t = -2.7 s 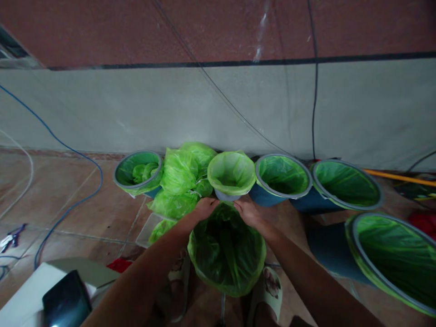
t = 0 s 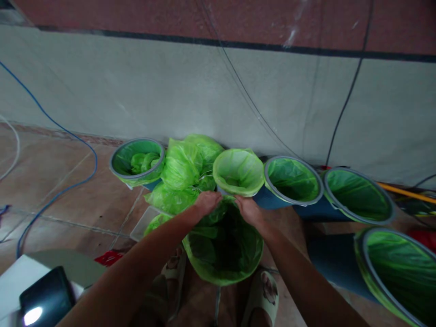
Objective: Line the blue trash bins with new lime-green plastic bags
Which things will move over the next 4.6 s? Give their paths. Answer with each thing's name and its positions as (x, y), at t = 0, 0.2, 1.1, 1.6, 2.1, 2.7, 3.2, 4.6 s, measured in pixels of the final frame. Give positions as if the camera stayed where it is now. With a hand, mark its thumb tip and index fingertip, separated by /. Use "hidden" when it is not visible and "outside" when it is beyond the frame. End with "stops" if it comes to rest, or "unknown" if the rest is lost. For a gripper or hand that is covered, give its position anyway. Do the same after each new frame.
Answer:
trash bin with lime-green bag liner: (223, 242) (223, 242) (219, 237) (220, 238) (220, 238) (223, 233) (223, 235) (223, 238)
left hand: (222, 199)/(219, 201) (219, 200)/(217, 200) (213, 187)/(210, 197) (209, 201)/(211, 198) (228, 195)/(226, 193) (212, 196)/(209, 184) unknown

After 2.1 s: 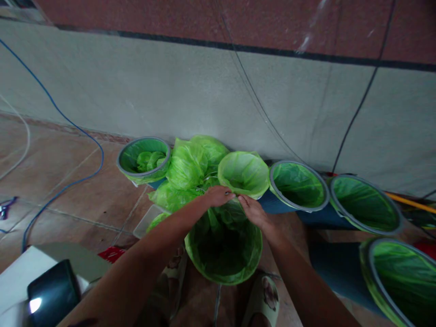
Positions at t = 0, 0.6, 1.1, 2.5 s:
left hand: (233, 198)/(231, 196) (217, 198)/(215, 186) unknown
right hand: (240, 199)/(236, 199) (255, 216)/(253, 215) (247, 196)/(244, 196) (231, 202)/(228, 200)

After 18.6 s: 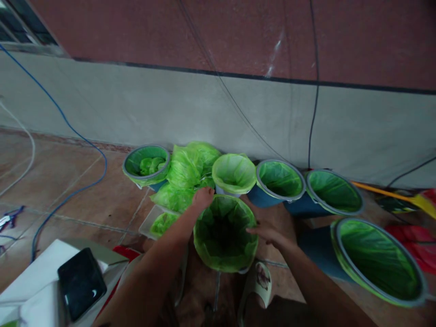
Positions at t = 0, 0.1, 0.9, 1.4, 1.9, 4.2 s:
left hand: (213, 191)/(211, 195) (214, 190)/(214, 196) (219, 200)/(220, 199) (218, 204)/(217, 194) (223, 194)/(224, 197) unknown
right hand: (247, 224)/(248, 217) (251, 208)/(251, 205) (238, 203)/(236, 201) (243, 207)/(241, 208) unknown

